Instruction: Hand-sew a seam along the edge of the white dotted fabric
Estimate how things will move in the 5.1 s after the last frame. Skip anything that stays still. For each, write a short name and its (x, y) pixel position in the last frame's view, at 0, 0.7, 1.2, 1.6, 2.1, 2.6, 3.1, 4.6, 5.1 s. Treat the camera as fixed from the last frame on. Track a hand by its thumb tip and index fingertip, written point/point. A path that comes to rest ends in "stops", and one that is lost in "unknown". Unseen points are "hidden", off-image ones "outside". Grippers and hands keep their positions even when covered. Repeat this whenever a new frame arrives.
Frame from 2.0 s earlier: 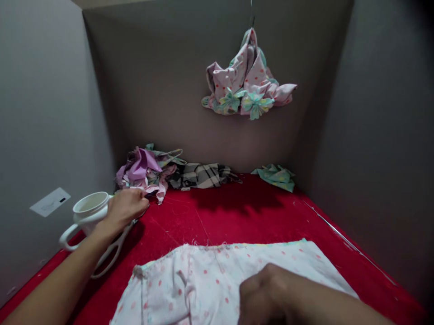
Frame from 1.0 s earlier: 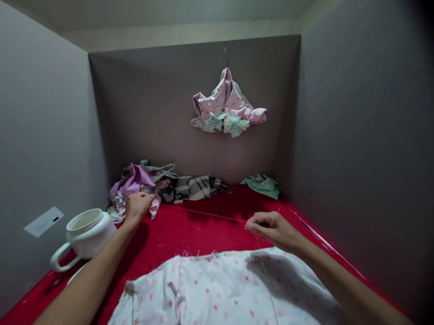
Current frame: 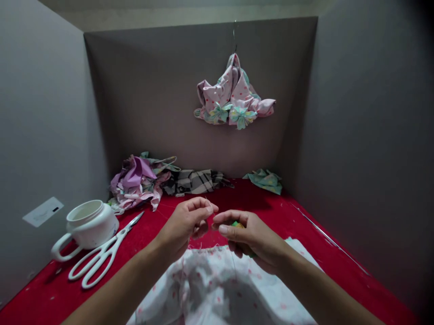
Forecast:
spool of golden thread with green core: (237, 227) (241, 222) (240, 223) (240, 221) (237, 225) (240, 223) (252, 237) hidden (282, 209)
sewing needle: (214, 209) (219, 213) (211, 207) (208, 205) (209, 207) (207, 209) (204, 205) hidden hidden
strand of golden thread: hidden hidden hidden (217, 222) (216, 221) (217, 223) (219, 212) (207, 210) (212, 196)
left hand: (215, 207)/(214, 210) (220, 212)/(216, 216) (216, 208)/(215, 214) (211, 206)/(207, 214) (213, 208)/(209, 215) (210, 204)/(207, 211) (205, 204)/(201, 210) (136, 174)/(143, 175) unknown
right hand: (219, 229)/(216, 224) (222, 222)/(223, 224) (224, 227)/(225, 229) (226, 226)/(228, 229) (221, 225)/(221, 227) (225, 228)/(228, 227) (233, 222)/(236, 218) unknown

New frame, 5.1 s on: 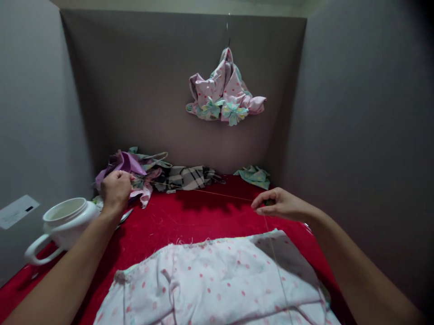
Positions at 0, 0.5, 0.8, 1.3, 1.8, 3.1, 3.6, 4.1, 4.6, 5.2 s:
spool of golden thread with green core: (269, 203) (286, 212) (269, 213) (233, 215) hidden (239, 208) (239, 212) (246, 203) (238, 211) (239, 215)
sewing needle: hidden hidden (192, 199) (203, 208) (199, 212) (212, 220) (214, 226) (208, 214) (210, 213) (195, 207)
strand of golden thread: (203, 191) (203, 205) (202, 218) (207, 214) (211, 211) (215, 213) (216, 211) (218, 209) hidden hidden
right hand: (258, 211)/(254, 211) (281, 223)/(267, 218) (251, 189)/(248, 192) (215, 217)/(218, 223) (224, 209)/(229, 214) (220, 206)/(224, 213) (217, 213)/(220, 218) (226, 201)/(228, 206) (218, 211)/(220, 217) (222, 219)/(224, 225)

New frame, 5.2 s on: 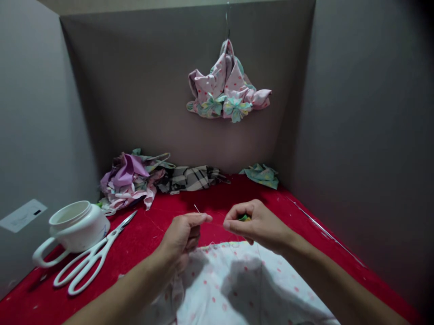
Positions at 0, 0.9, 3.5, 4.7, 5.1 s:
spool of golden thread with green core: (245, 218) (272, 195) (252, 201) (253, 201) (238, 213)
sewing needle: (197, 209) (145, 176) hidden hidden hidden
left hand: (206, 216)/(211, 220) (145, 178)/(147, 173) (162, 197)/(164, 193) unknown
right hand: (225, 223)/(228, 229) (248, 196)/(254, 201) (236, 184)/(232, 181) (248, 188)/(241, 187) (232, 198)/(226, 195)

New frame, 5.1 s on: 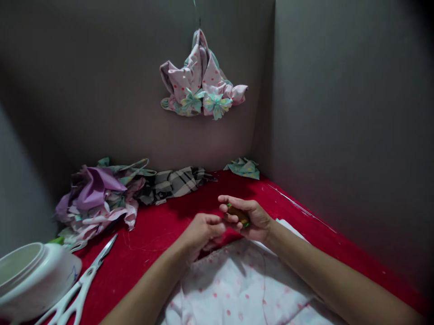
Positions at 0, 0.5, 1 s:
spool of golden thread with green core: (238, 215) (254, 189) (260, 199)
strand of golden thread: (200, 195) (209, 192) hidden
left hand: (226, 228)/(229, 225) (161, 195)/(162, 195) (197, 199)/(193, 178)
right hand: (229, 200)/(222, 198) (248, 178)/(242, 179) (248, 185)/(242, 183)

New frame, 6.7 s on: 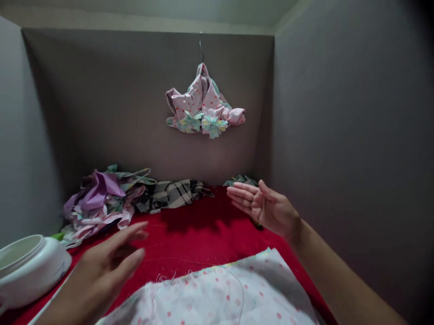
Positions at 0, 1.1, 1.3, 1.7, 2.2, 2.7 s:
right hand: (257, 183)/(235, 186) (228, 214)/(221, 214) (218, 231)/(210, 234) (215, 236)/(215, 241) (217, 227)/(212, 234) (216, 240)/(224, 241)

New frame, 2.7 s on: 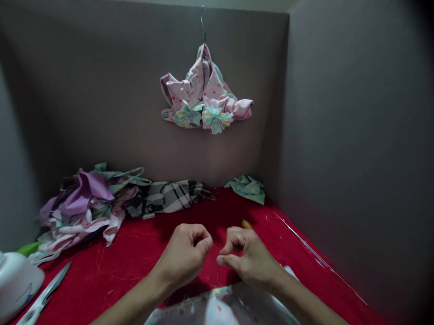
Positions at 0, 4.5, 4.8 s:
sewing needle: hidden (107, 214) (123, 224)
left hand: (212, 240)/(210, 252) (101, 217)/(110, 210) (117, 227)/(127, 218)

